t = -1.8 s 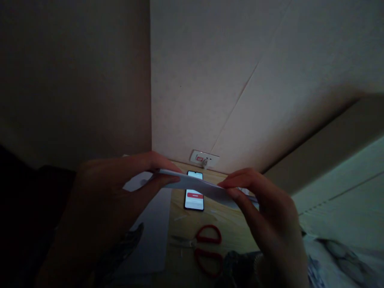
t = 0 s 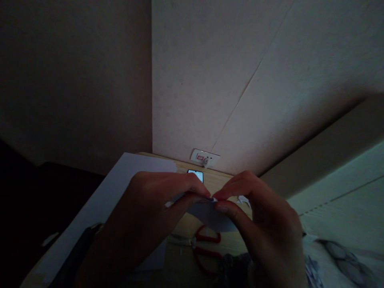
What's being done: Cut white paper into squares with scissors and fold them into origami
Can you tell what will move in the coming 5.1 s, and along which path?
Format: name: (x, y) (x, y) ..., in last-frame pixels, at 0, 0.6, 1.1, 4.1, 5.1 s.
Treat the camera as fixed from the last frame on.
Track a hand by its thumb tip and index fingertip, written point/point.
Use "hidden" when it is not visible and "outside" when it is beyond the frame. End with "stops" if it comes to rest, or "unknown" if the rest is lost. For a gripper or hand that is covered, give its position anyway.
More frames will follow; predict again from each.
folded white paper sheet: (210, 214) (209, 215) (209, 220) (184, 213) (191, 190)
left hand: (197, 189)/(208, 201) (201, 196)/(209, 206) (201, 194)/(207, 205) (174, 156)/(179, 175) (191, 167)/(182, 138)
right hand: (215, 197)/(219, 206) (222, 195)/(221, 205) (220, 194)/(218, 204) (260, 170)/(254, 174) (238, 172)/(239, 158)

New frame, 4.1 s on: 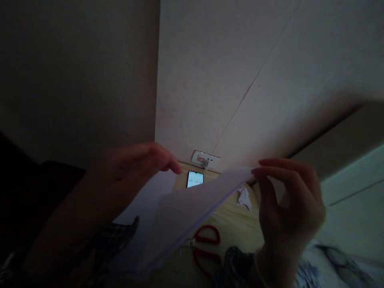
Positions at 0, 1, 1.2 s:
folded white paper sheet: (186, 212) (193, 190) (191, 191)
left hand: (178, 156)/(182, 175) (193, 167)/(185, 139) (190, 165)/(183, 141)
right hand: (259, 171)/(254, 175) (238, 173)/(240, 160) (224, 177)/(222, 180)

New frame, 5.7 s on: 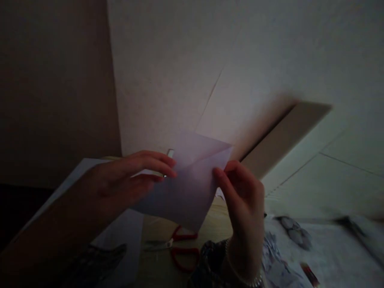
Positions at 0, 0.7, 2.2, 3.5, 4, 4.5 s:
folded white paper sheet: (189, 182) (172, 189) (163, 193) (158, 175) (125, 177) (130, 176)
right hand: (214, 170)/(213, 179) (204, 174)/(204, 185) (188, 171)/(189, 192) (199, 169)/(199, 174) unknown

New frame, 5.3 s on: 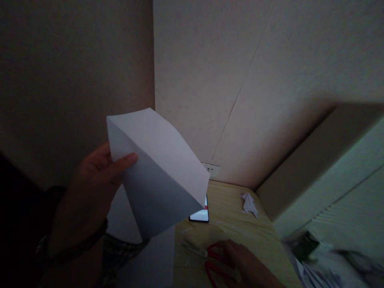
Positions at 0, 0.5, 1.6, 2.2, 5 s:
folded white paper sheet: (159, 174) (160, 177) (171, 174) (206, 162) (135, 116)
red-handled scissors: (210, 258) (232, 207) (240, 170) (285, 177) hidden
left hand: (142, 152)/(138, 142) (145, 150)/(142, 142) (160, 163)/(149, 136) (175, 188)/(176, 191) (154, 154)/(163, 156)
right hand: (226, 279)/(212, 256) (218, 214)/(221, 189) (220, 177)/(234, 161) (261, 177)/(276, 173) (207, 226)/(195, 195)

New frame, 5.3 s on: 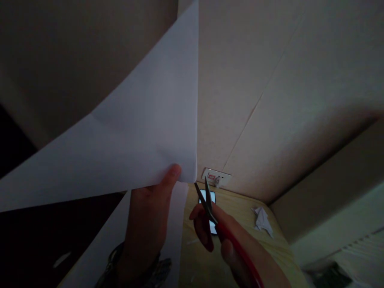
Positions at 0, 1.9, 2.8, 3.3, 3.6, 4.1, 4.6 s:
folded white paper sheet: (141, 132) (188, 163) (217, 183) (230, 177) (235, 173) (230, 180) (211, 174)
red-handled scissors: hidden (282, 204) (270, 203) (289, 207) (295, 209) (294, 212) (300, 212)

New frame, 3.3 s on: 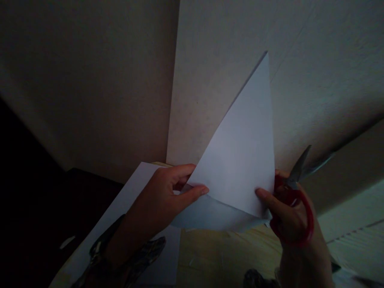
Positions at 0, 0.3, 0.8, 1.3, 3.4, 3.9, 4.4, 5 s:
folded white paper sheet: (234, 164) (239, 160) (233, 167) (214, 160) (166, 119) (174, 131) (156, 142) (163, 138)
red-handled scissors: (292, 194) (298, 196) (298, 198) (303, 199) (230, 218) (223, 212) stops
left hand: (208, 186)/(215, 181) (208, 184)/(213, 181) (199, 177)/(200, 185) (189, 175)/(188, 178) (174, 152)/(175, 164) (201, 167)/(189, 164) (204, 176)/(200, 195) (203, 171)/(198, 181)
right hand: (258, 186)/(267, 175) (261, 187)/(272, 177) (257, 187)/(272, 179) (266, 193)/(277, 181) (225, 225)/(204, 205) (208, 213)/(196, 199) (217, 218)/(196, 208) (216, 215)/(195, 199)

